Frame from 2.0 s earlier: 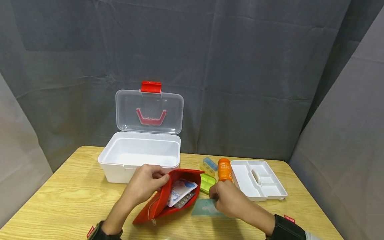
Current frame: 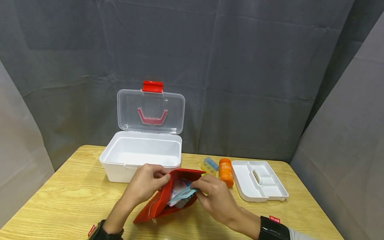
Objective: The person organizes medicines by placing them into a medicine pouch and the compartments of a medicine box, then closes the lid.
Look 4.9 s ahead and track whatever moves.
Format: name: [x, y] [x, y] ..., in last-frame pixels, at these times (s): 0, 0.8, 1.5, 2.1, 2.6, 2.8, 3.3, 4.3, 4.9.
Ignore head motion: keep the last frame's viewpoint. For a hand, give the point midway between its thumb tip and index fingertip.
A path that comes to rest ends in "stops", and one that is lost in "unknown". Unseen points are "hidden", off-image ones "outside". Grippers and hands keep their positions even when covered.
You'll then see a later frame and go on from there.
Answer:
right hand: [198, 187] [191, 194] [182, 196] [183, 195] [189, 191] [194, 189] [210, 185] [209, 174] [208, 177]

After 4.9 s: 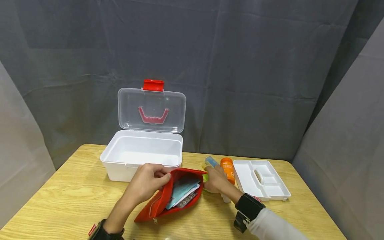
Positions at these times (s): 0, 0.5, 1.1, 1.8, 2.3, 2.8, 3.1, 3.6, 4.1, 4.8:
lime green pill case: [206, 181] [207, 183] [208, 185] [210, 188] [210, 188] [215, 184] [217, 182] [219, 190] [212, 196] [193, 186]
right hand: [209, 176] [210, 178] [211, 178] [213, 177] [216, 178] [221, 175] [224, 174] [224, 184] [219, 189] [203, 185]

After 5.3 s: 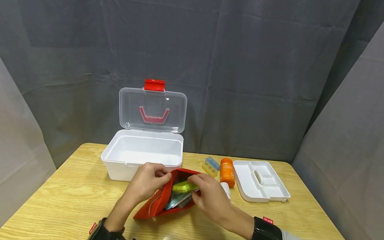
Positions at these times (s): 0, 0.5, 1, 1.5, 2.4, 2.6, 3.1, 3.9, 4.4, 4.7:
red zippered medicine pouch: [169, 195] [169, 194] [169, 194] [168, 194] [168, 195] [168, 195] [169, 195] [171, 194] [176, 192] [181, 190]
light blue medicine sachet: [178, 199] [178, 199] [178, 199] [178, 199] [178, 203] [180, 202] [183, 201] [184, 199] [184, 200] [188, 199]
lime green pill case: [185, 187] [179, 190] [176, 193] [174, 195] [178, 192] [180, 191] [180, 192] [178, 191] [180, 192] [184, 192]
right hand: [196, 185] [191, 189] [186, 190] [184, 192] [193, 181] [197, 176] [203, 178] [207, 178] [212, 177] [217, 178]

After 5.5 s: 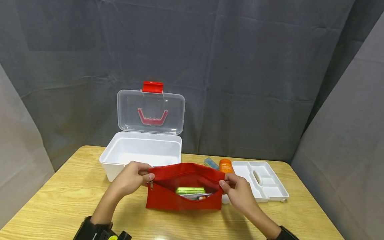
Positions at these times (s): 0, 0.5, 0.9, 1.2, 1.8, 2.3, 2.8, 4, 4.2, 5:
red zippered medicine pouch: [185, 188] [187, 189] [187, 191] [187, 190] [188, 189] [190, 190] stops
lime green pill case: [190, 191] [191, 187] [192, 187] [191, 187] [194, 188] [195, 185] [196, 183] hidden hidden hidden
left hand: [162, 176] [161, 173] [160, 173] [160, 174] [164, 176] [170, 174] [175, 170] [180, 174] stops
right hand: [225, 182] [230, 182] [230, 181] [229, 182] [228, 179] [227, 176] [214, 169] [176, 182] stops

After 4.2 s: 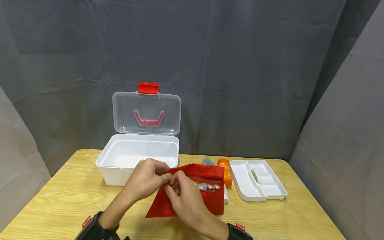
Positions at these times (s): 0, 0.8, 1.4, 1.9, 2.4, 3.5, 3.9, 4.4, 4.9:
red zippered medicine pouch: [189, 191] [189, 192] [190, 190] [189, 190] [185, 192] [181, 189] stops
left hand: [177, 176] [176, 174] [175, 174] [172, 172] [169, 171] [157, 168] stops
right hand: [173, 183] [174, 181] [174, 181] [180, 181] [195, 182] [224, 184] [230, 183] stops

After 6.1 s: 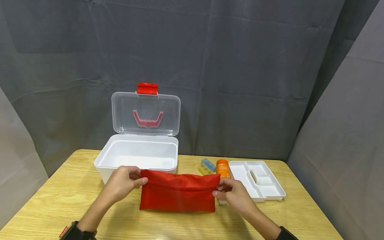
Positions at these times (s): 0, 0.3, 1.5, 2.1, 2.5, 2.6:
red zippered medicine pouch: [179, 192] [179, 192] [179, 196] [178, 192] [176, 178] [175, 172]
left hand: [153, 179] [153, 185] [152, 185] [152, 180] [148, 166] [147, 162]
right hand: [218, 189] [217, 189] [219, 194] [217, 189] [216, 175] [216, 171]

